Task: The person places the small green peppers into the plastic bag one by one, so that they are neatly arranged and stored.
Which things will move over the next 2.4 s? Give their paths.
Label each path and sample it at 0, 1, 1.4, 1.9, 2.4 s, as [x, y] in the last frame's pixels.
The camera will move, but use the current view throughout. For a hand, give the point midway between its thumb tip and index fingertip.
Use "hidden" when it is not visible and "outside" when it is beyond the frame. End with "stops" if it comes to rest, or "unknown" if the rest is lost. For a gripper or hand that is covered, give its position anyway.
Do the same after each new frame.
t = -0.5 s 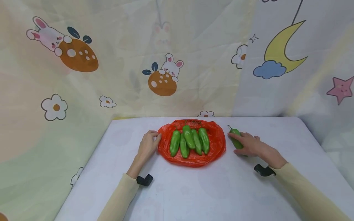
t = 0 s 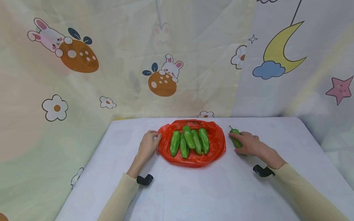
small green pepper: [237, 139] [237, 135] [227, 130] [204, 130] [198, 134]
right hand: [233, 144] [233, 137] [223, 134] [201, 133] [196, 136]

